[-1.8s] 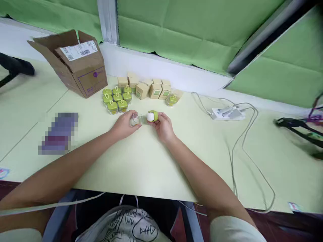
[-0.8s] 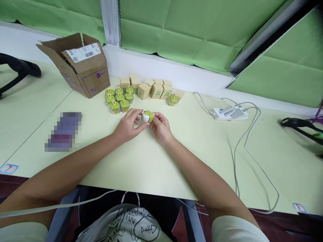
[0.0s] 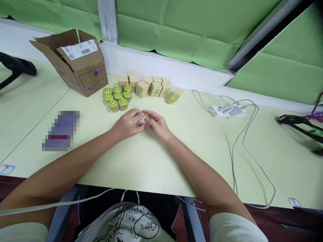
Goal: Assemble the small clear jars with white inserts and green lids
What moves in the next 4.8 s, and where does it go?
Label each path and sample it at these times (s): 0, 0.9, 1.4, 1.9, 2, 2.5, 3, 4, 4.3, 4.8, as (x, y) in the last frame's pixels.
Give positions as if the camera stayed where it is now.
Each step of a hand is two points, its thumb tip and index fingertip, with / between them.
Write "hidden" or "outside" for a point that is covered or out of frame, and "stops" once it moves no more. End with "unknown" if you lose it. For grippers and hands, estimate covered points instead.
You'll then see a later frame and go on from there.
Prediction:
green lid: (147, 116) (148, 117) (153, 114) (151, 115) (152, 114) (151, 113) (141, 116) stops
white egg-shaped insert: (143, 120) (142, 119) (140, 118) (140, 119) (139, 120) (138, 121) (138, 122) stops
left hand: (143, 122)/(146, 119) (146, 124)/(146, 116) (144, 119)/(142, 115) (142, 124)/(142, 116) (141, 124)/(143, 117) (143, 122)/(145, 113) (145, 119)/(144, 112) (145, 116)/(142, 110) (145, 116)/(141, 111) (140, 110)/(140, 115)
right hand: (144, 117)/(142, 112) (145, 118)/(143, 114) (150, 113)/(152, 109) (147, 117)/(152, 110) (147, 117)/(152, 110) (147, 118)/(151, 107) (143, 125)/(143, 110) (147, 119)/(143, 118) (146, 118)/(143, 118) (145, 117)/(143, 115)

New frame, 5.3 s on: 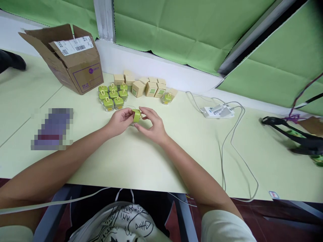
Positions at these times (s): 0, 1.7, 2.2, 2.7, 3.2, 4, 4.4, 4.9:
small yellow lid loop: (132, 116) (132, 131) stops
green lid: (119, 101) (119, 101) (119, 101) (122, 102) (141, 120) (134, 113) (140, 119) (139, 120)
white egg-shaped insert: hidden hidden hidden hidden hidden (136, 118) (142, 124) (144, 125)
small clear jar: (119, 106) (119, 106) (120, 107) (122, 108) (142, 126) (153, 122) (153, 126) (153, 126)
small yellow lid loop: (119, 99) (119, 99) (125, 104) (131, 109) (139, 115) (129, 108) (136, 114) hidden
left hand: (140, 117)/(136, 117) (131, 122)/(126, 128) (118, 103)/(119, 97) (122, 99)/(122, 101) (138, 115)/(138, 115) (130, 106)/(127, 107) (136, 112)/(133, 113) (143, 121)/(145, 115)
right hand: (136, 124)/(136, 108) outside (142, 160)/(140, 164) (146, 123)/(146, 126) (136, 129)/(139, 116) (156, 120)/(154, 120) (140, 127)/(143, 114) (141, 127)/(141, 114)

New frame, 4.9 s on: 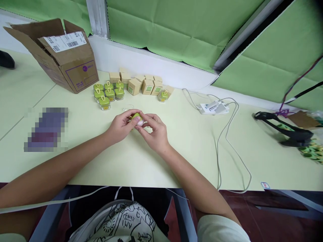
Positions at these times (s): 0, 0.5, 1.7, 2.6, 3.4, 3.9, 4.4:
green lid: (136, 118) (134, 119) (135, 117) (126, 110) (135, 125) (141, 119) (141, 120)
white egg-shaped insert: (140, 123) (139, 124) (145, 119) (137, 122) hidden hidden hidden
left hand: (140, 119)/(141, 113) (136, 124)/(141, 117) (140, 117)/(141, 112) (127, 102)/(129, 106) (137, 114)/(141, 118) (138, 119)/(138, 116) (139, 119)/(138, 117)
right hand: (138, 126)/(137, 112) (139, 127)/(135, 117) (143, 122)/(146, 113) (138, 126)/(137, 122) (135, 129)/(133, 116) (138, 125)/(140, 111) (137, 126)/(140, 111)

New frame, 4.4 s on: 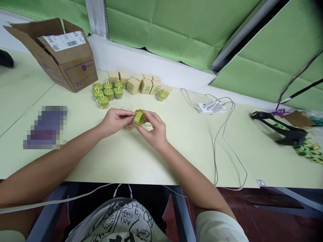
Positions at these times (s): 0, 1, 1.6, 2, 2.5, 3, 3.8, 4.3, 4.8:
green lid: (139, 118) (140, 119) (140, 118) (132, 109) (116, 104) (114, 108) (118, 116) stops
small yellow lid loop: (134, 116) (147, 119) (147, 120) (143, 118) (134, 126) hidden hidden (135, 130) (135, 130)
left hand: (137, 118)/(137, 116) (140, 118)/(138, 114) (143, 125)/(143, 114) (135, 113)/(133, 104) (121, 103)/(120, 99) (118, 110)/(121, 107) (117, 108)/(117, 111) (127, 111)/(114, 116) (132, 115)/(125, 116)
right hand: (135, 124)/(139, 110) (140, 119)/(148, 116) (140, 121)/(147, 117) (144, 118)/(147, 117) (138, 130)/(132, 131) (141, 133)/(135, 134) (140, 133)/(135, 134) (143, 122)/(148, 121) (148, 117)/(159, 126)

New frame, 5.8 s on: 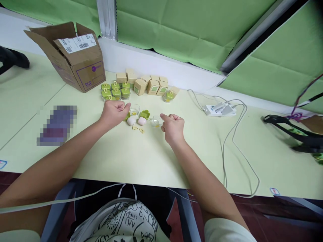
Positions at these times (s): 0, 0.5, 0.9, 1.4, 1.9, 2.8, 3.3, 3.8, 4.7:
green lid: (127, 117) (127, 117) (127, 117) (125, 115) (130, 108) (146, 125) (147, 126) (148, 121) (152, 124)
small yellow lid loop: (141, 130) (141, 130) (141, 129) (143, 127) (145, 124) (147, 124) hidden hidden hidden
left hand: (129, 104)/(114, 112) (124, 100)/(119, 102) (125, 107)/(126, 100) (125, 120)/(129, 108) (127, 116)/(132, 104) (141, 125)/(152, 121) (142, 126)/(153, 122) (142, 125)/(151, 117) (145, 129)/(156, 119)
right hand: (159, 112)/(175, 123) (154, 118)/(154, 121) (143, 132)/(144, 134) (147, 129)/(140, 128) (146, 125)/(145, 124) (150, 125)/(149, 127) (149, 124)/(146, 127) (150, 123)/(150, 118) (147, 122)/(150, 118)

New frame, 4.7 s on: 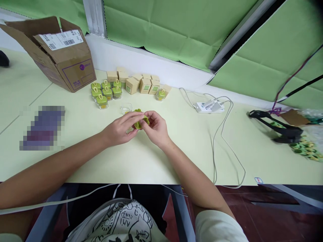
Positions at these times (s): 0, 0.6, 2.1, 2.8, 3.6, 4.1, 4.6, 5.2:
green lid: (141, 122) (117, 97) (129, 111) (130, 113) (134, 115) (134, 116) stops
white egg-shaped insert: (134, 120) (134, 120) (143, 113) (143, 117) (140, 117) (141, 117) (140, 119) (140, 120)
small yellow lid loop: hidden (117, 98) (122, 114) (123, 115) (126, 115) stops
left hand: (137, 128)/(147, 118) (121, 104)/(116, 91) (133, 120)/(131, 108) (135, 122)/(133, 111) (137, 122)/(138, 114) (137, 122)/(139, 115) (138, 122)/(140, 116) (137, 123)/(140, 119)
right hand: (138, 121)/(142, 117) (141, 120)/(139, 115) (146, 115)/(145, 108) (141, 118)/(147, 106) (139, 118)/(143, 113) (139, 119)/(142, 114) (141, 119)/(140, 114) (142, 119)/(139, 116)

